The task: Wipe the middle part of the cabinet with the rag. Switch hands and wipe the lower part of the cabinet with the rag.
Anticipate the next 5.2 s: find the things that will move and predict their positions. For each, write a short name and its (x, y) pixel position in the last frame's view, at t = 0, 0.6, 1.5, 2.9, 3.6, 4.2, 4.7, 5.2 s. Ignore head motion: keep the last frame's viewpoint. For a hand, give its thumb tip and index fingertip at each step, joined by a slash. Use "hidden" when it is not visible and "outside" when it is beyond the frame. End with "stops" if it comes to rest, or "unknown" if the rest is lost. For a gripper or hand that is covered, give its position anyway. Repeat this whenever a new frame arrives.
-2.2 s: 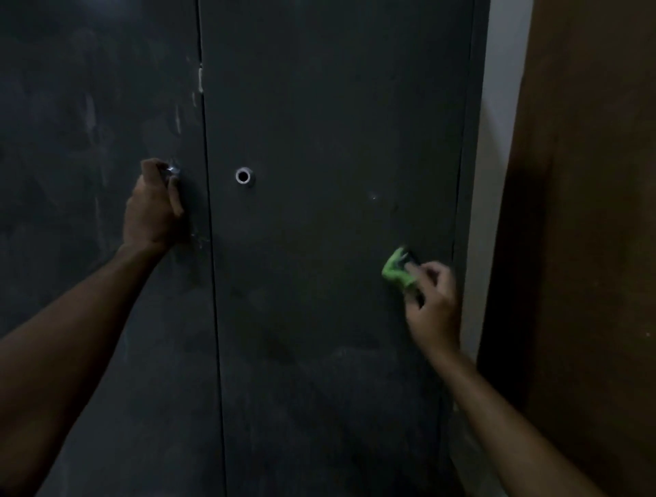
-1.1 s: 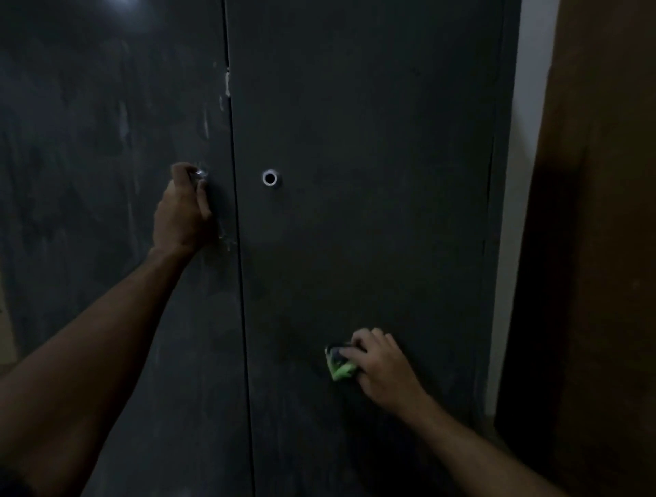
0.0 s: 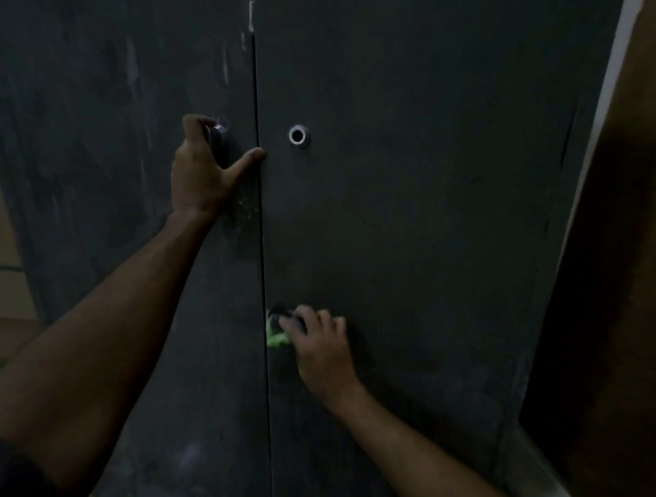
green and gray rag: (281, 329) (424, 383) (422, 381) (381, 353) (326, 144) (253, 12) outside outside
left hand: (262, 149)/(216, 133) (264, 149)/(224, 136) (265, 150)/(225, 136) (264, 150)/(222, 135) (256, 151)/(215, 134) (249, 7)/outside (185, 12)/outside outside
right hand: (295, 341)/(282, 321) (441, 418)/(425, 380) (444, 414)/(427, 377) (400, 367)/(377, 343) (329, 157)/(338, 134) (297, 42)/(298, 29) (318, 56)/(313, 28) outside

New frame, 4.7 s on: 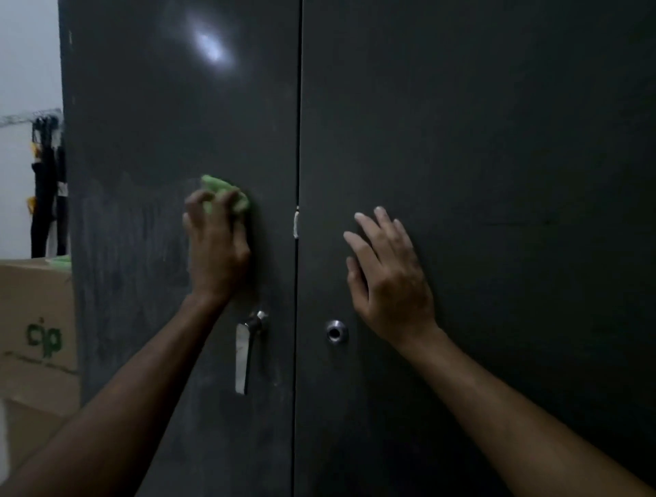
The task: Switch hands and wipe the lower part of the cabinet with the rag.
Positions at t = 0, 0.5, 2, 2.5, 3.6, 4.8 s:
green and gray rag: (224, 197) (202, 157) (161, 219) (119, 242) (102, 228) (220, 285)
left hand: (238, 218)/(234, 194) (217, 183)/(200, 152) (143, 245)/(157, 214) (105, 253)/(109, 234) (89, 234)/(98, 223) (198, 296)/(212, 279)
right hand: (357, 260)/(353, 235) (331, 211)/(321, 185) (256, 213)/(299, 175) (255, 210)/(297, 178) (255, 197)/(288, 172) (242, 324)/(230, 344)

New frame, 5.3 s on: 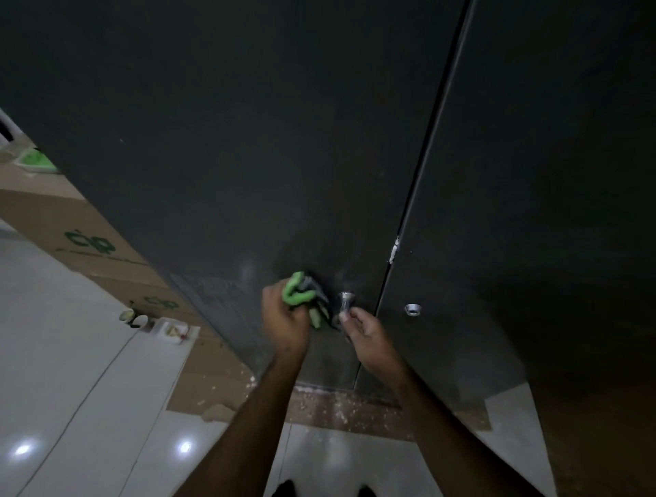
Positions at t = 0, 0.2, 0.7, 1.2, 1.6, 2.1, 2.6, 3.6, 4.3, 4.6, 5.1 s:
green and gray rag: (305, 295) (320, 284) (352, 295) (316, 312) (325, 309) (338, 317) (333, 318) (341, 303) (342, 335) (334, 336) (301, 322)
left hand: (300, 302)/(298, 284) (318, 295)/(318, 274) (337, 302)/(346, 284) (312, 316)/(306, 308) (321, 317)/(326, 296) (339, 322)/(341, 304) (336, 324)/(335, 313) (363, 322)/(369, 310) (363, 333)/(357, 323) (362, 343)/(355, 323) (333, 319)/(314, 303)
right hand: (340, 315)/(335, 323) (346, 315)/(337, 320) (349, 309)/(338, 311) (351, 311)/(339, 315) (353, 316)/(342, 312) (359, 318)/(346, 318) (349, 326)/(341, 318) (411, 330)/(407, 320) (415, 315)/(417, 308) stops

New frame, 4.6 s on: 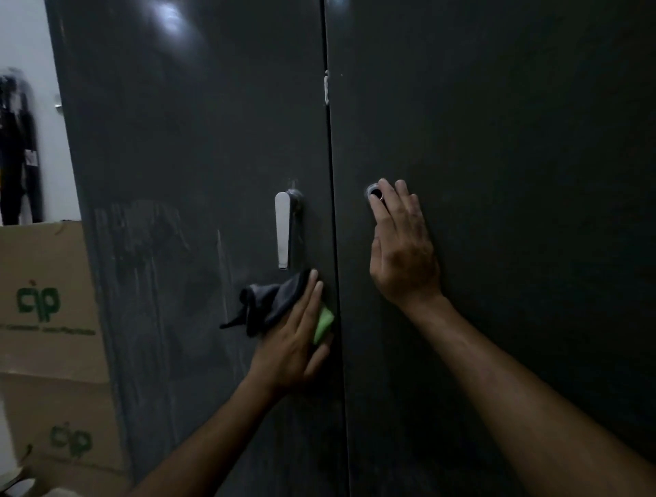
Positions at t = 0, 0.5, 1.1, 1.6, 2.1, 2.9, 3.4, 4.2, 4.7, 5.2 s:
green and gray rag: (284, 307) (233, 257) (207, 278) (163, 269) (144, 238) (133, 272) (106, 270) (240, 282) (241, 275) (287, 172)
left hand: (331, 334)/(314, 280) (281, 266)/(254, 225) (243, 305)/(242, 254) (197, 295)/(200, 250) (169, 246)/(163, 212) (161, 282)/(147, 245) (121, 269)/(90, 252) (268, 300)/(268, 254) (267, 296)/(268, 247) (296, 180)/(300, 148)

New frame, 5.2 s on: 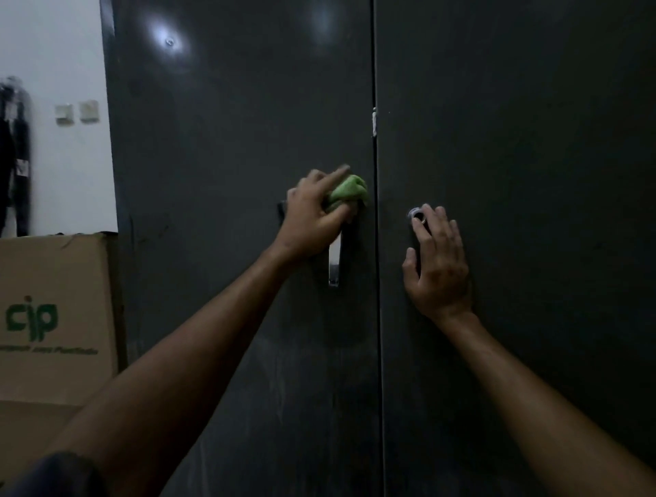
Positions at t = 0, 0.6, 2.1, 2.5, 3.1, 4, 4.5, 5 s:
green and gray rag: (338, 195) (350, 207) (354, 284) (352, 285) (345, 329) (261, 347) (223, 357) (166, 361)
left hand: (350, 202)/(350, 173) (356, 204)/(354, 195) (402, 271)/(350, 256) (401, 282)/(356, 259) (378, 349)/(363, 311) (283, 366)/(283, 331) (245, 373)/(235, 339) (184, 370)/(162, 348)
right hand: (414, 248)/(420, 217) (415, 249)/(420, 217) (429, 247)/(424, 219) (436, 249)/(426, 219) (426, 245)/(423, 219) (420, 244)/(420, 219) stops

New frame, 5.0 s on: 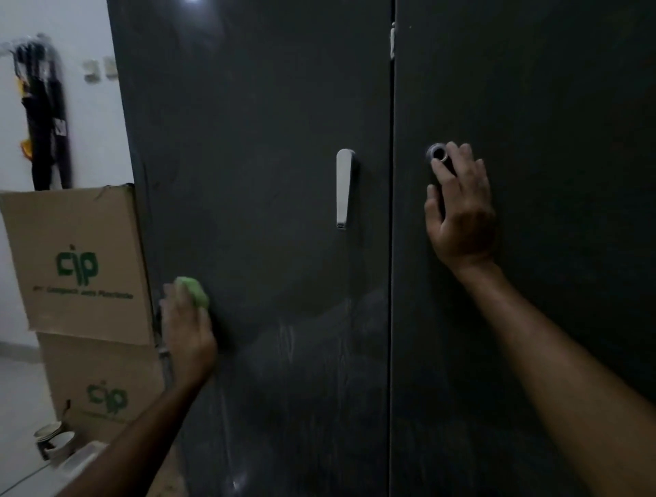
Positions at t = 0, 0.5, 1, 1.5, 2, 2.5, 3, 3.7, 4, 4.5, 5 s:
green and gray rag: (184, 302) (162, 284) (254, 264) (361, 286) (364, 302) (341, 299) (330, 324) (312, 392) (297, 339) (260, 356) (220, 360)
left hand: (200, 311)/(181, 291) (179, 282)/(151, 268) (277, 271)/(258, 240) (382, 306)/(385, 266) (387, 326)/(392, 285) (367, 320)/(363, 276) (356, 339)/(346, 302) (319, 419)/(346, 394) (323, 360)/(321, 325) (281, 374)/(280, 340) (237, 372)/(217, 345)
right hand: (436, 186)/(441, 157) (435, 186)/(441, 156) (435, 186)/(440, 158) (437, 186)/(442, 157) (438, 186)/(440, 156) (409, 259)/(404, 233) (407, 309)/(399, 284) stops

